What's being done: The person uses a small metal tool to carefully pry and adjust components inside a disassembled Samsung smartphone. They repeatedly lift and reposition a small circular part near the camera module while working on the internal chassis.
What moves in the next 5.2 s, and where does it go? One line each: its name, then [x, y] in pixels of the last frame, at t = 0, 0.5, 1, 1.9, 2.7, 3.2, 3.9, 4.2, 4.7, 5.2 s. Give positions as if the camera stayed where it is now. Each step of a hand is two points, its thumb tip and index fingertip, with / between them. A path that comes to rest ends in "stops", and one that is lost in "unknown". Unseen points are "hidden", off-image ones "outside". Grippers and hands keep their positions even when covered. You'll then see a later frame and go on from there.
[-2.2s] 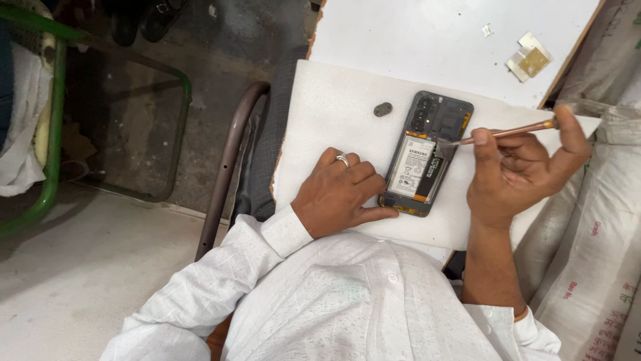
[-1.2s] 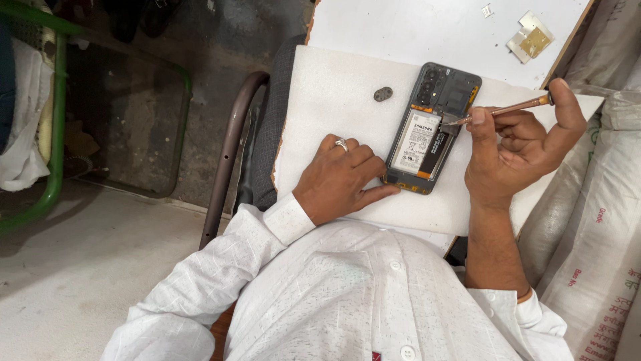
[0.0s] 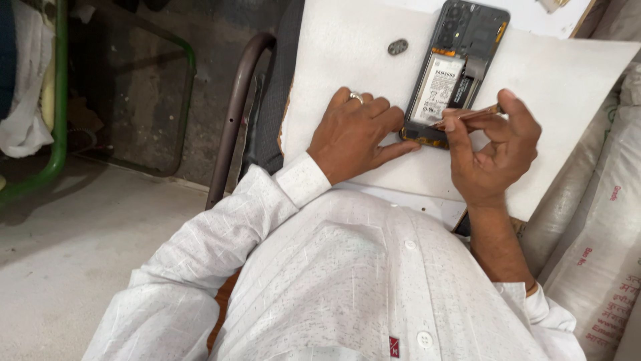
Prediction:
copper precision screwdriver: [469, 116] [464, 118] [460, 127] [454, 129] [471, 118] [458, 118] [455, 134] [454, 129] [509, 140] [526, 140]
left hand: [415, 148]/[392, 131] [412, 149]/[387, 133] [412, 148]/[387, 133] [410, 149]/[385, 134] [410, 151]/[382, 136] [411, 152]/[385, 136] [411, 151]/[385, 135] [411, 150]/[385, 134] [407, 156]/[400, 116] [428, 153]/[435, 134]
right hand: [455, 115]/[505, 94] [448, 116]/[493, 96] [429, 129]/[463, 110] [425, 130]/[459, 114] [450, 119]/[503, 103] [441, 121]/[491, 100] [423, 128]/[451, 120] [420, 123]/[452, 116] [487, 140]/[554, 129] [507, 139]/[571, 127]

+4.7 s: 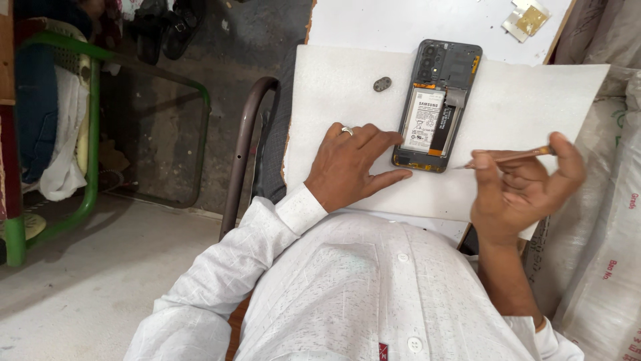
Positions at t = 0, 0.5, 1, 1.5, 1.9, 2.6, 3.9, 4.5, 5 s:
opened Samsung smartphone: [438, 106] [428, 108] [396, 112] [399, 129] stops
copper precision screwdriver: [506, 157] [524, 156] [541, 114] [502, 107] [495, 111] [490, 130] [485, 115] [484, 116] [495, 121]
left hand: [407, 178]/[397, 141] [428, 173]/[433, 155] [374, 168]/[361, 112] [377, 177]/[366, 122] [375, 177]/[363, 123] [374, 176]/[363, 124] [377, 176]/[366, 121] stops
right hand: [485, 158]/[549, 144] [505, 156]/[567, 141] [519, 119]/[593, 88] [493, 108]/[547, 81] [485, 111]/[533, 89] [464, 130]/[498, 110] [462, 112]/[504, 90] [462, 118]/[503, 94] [475, 125]/[526, 98]

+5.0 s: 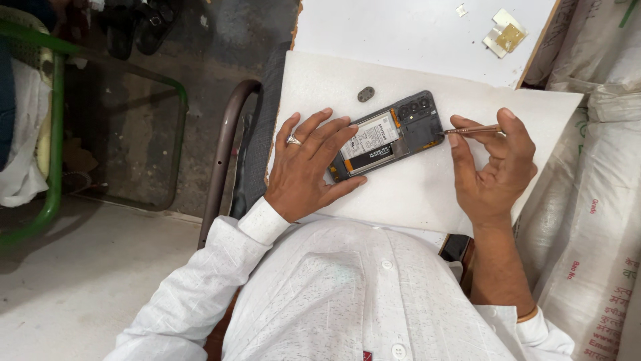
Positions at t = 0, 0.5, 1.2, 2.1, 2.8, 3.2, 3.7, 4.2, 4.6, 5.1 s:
copper precision screwdriver: [473, 131] [465, 128] [471, 129] [484, 92] [468, 102] [468, 97] [454, 118] [439, 123] [442, 128] [434, 119]
right hand: [455, 134]/[502, 111] [444, 125]/[487, 113] [448, 133]/[498, 112] [468, 102]/[538, 73] [447, 106]/[496, 85] [447, 94]/[496, 73] [432, 121]/[484, 96] [422, 124]/[458, 106] [419, 128]/[441, 109] [423, 128]/[450, 99]

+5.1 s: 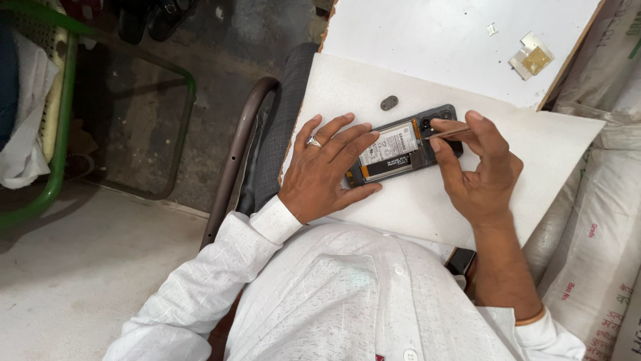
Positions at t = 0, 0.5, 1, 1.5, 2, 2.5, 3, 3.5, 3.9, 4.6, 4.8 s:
opened Samsung smartphone: [402, 148] [402, 148] [402, 148] [404, 156] [422, 156] [433, 141] stops
copper precision screwdriver: [451, 133] [453, 132] [456, 137] [469, 159] [465, 120] [517, 63] [507, 60] [515, 60] [516, 60] [520, 67] [523, 84]
small dark oval part with a silver disc: [389, 102] [389, 102] [389, 102] [389, 102] [389, 102] [389, 102] [389, 102] [387, 81] [389, 86] [417, 65] [409, 66]
left hand: [379, 192]/[374, 136] [378, 192]/[374, 136] [375, 190]/[371, 134] [373, 219]/[367, 152] [380, 210]/[380, 161] [365, 146]/[358, 107] [370, 117]/[360, 83] [375, 87]/[370, 81] [366, 105]/[363, 100] [401, 79]/[409, 66] [396, 82]/[408, 66]
right hand: [437, 141]/[469, 116] [433, 129]/[475, 111] [428, 132]/[453, 122] [445, 158]/[499, 137] [451, 124]/[501, 87] [499, 69]/[558, 31] [486, 61]/[554, 26] [492, 61]/[562, 26] [493, 62]/[562, 28] [505, 82]/[561, 54] [500, 95]/[509, 88]

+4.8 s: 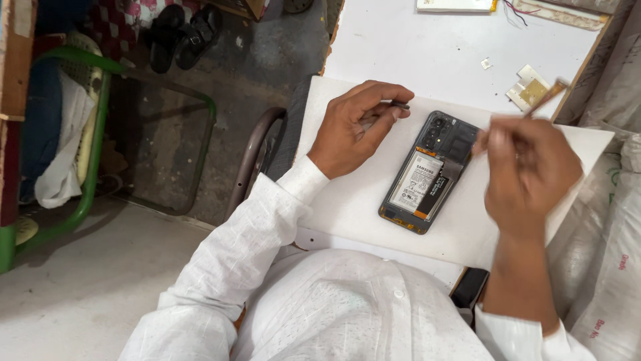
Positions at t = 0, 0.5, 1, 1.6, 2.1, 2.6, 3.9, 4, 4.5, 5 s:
copper precision screwdriver: [526, 115] [513, 83] [500, 48] [480, 52] [487, 90] [478, 106] stops
small dark oval part with a silver disc: [400, 105] [394, 84] [415, 81] [449, 35] [444, 84] [437, 109] [438, 118] stops
left hand: [397, 112]/[409, 97] [389, 95]/[388, 60] [400, 96]/[413, 73] [431, 73]/[431, 48] [428, 121]/[431, 98] [430, 131]/[433, 110] [431, 134]/[438, 116] [432, 136]/[436, 120] [428, 125]/[436, 116] [430, 125]/[435, 123]
right hand: [503, 126]/[512, 119] [405, 256]/[397, 250] [476, 60]/[466, 55] [449, 77]/[456, 55] [452, 114]/[461, 95] [446, 125]/[456, 114] [451, 124]/[456, 120] [455, 121]/[453, 122] [452, 122]/[454, 116] [442, 130]/[454, 117]

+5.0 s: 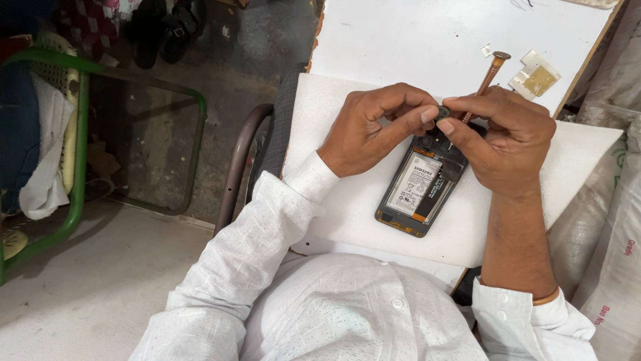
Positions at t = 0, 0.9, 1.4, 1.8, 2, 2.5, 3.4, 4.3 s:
copper precision screwdriver: [477, 97] [485, 97] [478, 97] [477, 99] [477, 100] [467, 116] [469, 111] [463, 114]
left hand: [430, 117]/[435, 113] [433, 125]/[445, 112] [429, 119]/[434, 89] [428, 117]/[435, 93] [427, 119]/[435, 98] [431, 127]/[439, 105] [430, 120]/[439, 104] [426, 110]/[431, 105]

